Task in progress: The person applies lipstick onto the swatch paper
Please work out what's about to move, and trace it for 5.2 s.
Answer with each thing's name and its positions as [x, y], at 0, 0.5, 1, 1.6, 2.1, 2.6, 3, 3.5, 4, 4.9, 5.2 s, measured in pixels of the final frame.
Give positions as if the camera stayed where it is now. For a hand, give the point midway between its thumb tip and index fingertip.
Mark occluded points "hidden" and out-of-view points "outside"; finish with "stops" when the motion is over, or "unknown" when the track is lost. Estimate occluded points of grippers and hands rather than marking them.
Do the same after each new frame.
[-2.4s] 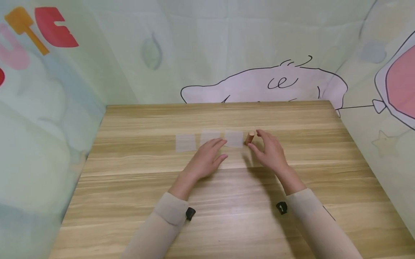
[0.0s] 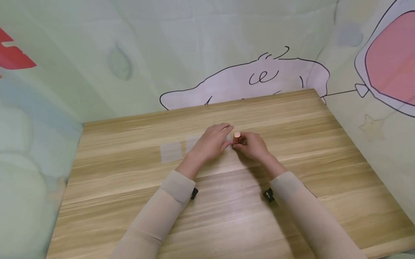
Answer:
rose-gold lipstick tube: [236, 142] [234, 142] [232, 144] [229, 145] [227, 147] [225, 147] stops
rose-gold lipstick cap: [237, 137] [230, 140] [222, 145] [218, 146] [215, 147] [213, 147] [207, 146] [202, 146] [198, 147] [181, 149] [177, 151]
left hand: [225, 134] [219, 137] [212, 142] [211, 145] [211, 147] [209, 147] [204, 147] [199, 147] [195, 147] [179, 150] [175, 152]
right hand: [226, 144] [224, 144] [221, 144] [217, 146] [215, 147] [211, 147] [216, 147] stops

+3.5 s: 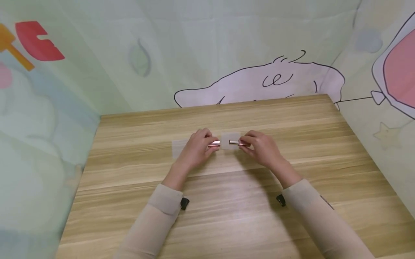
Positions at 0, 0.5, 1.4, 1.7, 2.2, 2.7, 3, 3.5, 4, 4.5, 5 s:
rose-gold lipstick cap: [215, 144] [211, 144] [194, 146] [190, 147] [182, 147] [175, 148] [173, 149] [166, 150] [159, 152] [147, 154] [143, 156]
left hand: [211, 145] [207, 145] [191, 147] [187, 148] [179, 148] [173, 149] [170, 150] [165, 150] [158, 152] [146, 153] [140, 157]

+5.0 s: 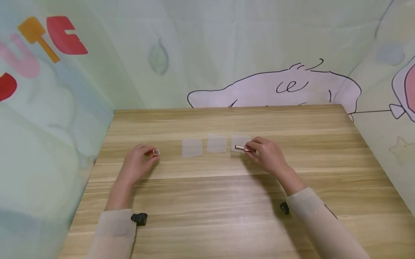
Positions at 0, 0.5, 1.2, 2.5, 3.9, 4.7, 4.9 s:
rose-gold lipstick tube: [244, 148] [244, 148] [245, 148] [237, 147] [219, 149] [210, 152] [210, 152]
rose-gold lipstick cap: [155, 153] [149, 158] stops
left hand: [151, 154] [148, 160] [149, 152] [169, 151] [193, 151] [203, 154] [202, 154]
right hand: [237, 150] [237, 150] [238, 150] [230, 148] [212, 151] [203, 153] [203, 153]

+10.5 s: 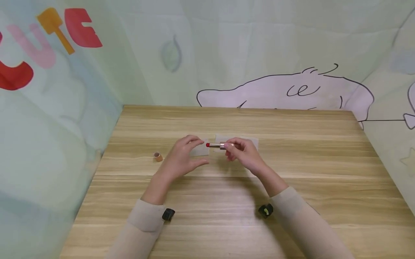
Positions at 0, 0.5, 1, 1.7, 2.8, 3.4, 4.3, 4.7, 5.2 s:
rose-gold lipstick tube: [220, 145] [221, 143] [221, 143] [213, 142] [206, 145] [205, 150] [225, 137] [230, 137] [232, 137]
left hand: [199, 152] [190, 158] [189, 163] [188, 163] [188, 165] [188, 164] [202, 161] [212, 162] [215, 162]
right hand: [216, 146] [217, 144] [216, 143] [205, 143] [199, 145] [198, 150] [218, 138] [223, 138] [224, 138]

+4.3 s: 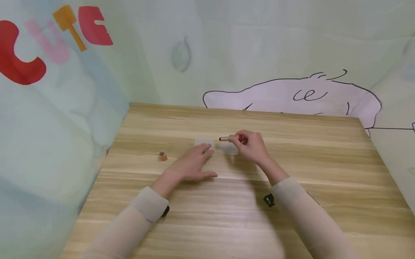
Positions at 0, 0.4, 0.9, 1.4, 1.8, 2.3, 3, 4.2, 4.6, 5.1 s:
rose-gold lipstick tube: [230, 138] [236, 139] [237, 139] [239, 143] [238, 143] [237, 144] [237, 148] [259, 140] [263, 142] [263, 144]
left hand: [207, 162] [217, 163] [220, 163] [220, 164] [220, 165] [220, 165] [220, 164] [243, 165] stops
right hand: [223, 139] [228, 139] [230, 139] [231, 143] [230, 144] [229, 145] [229, 148] [250, 140] [253, 142] [253, 144]

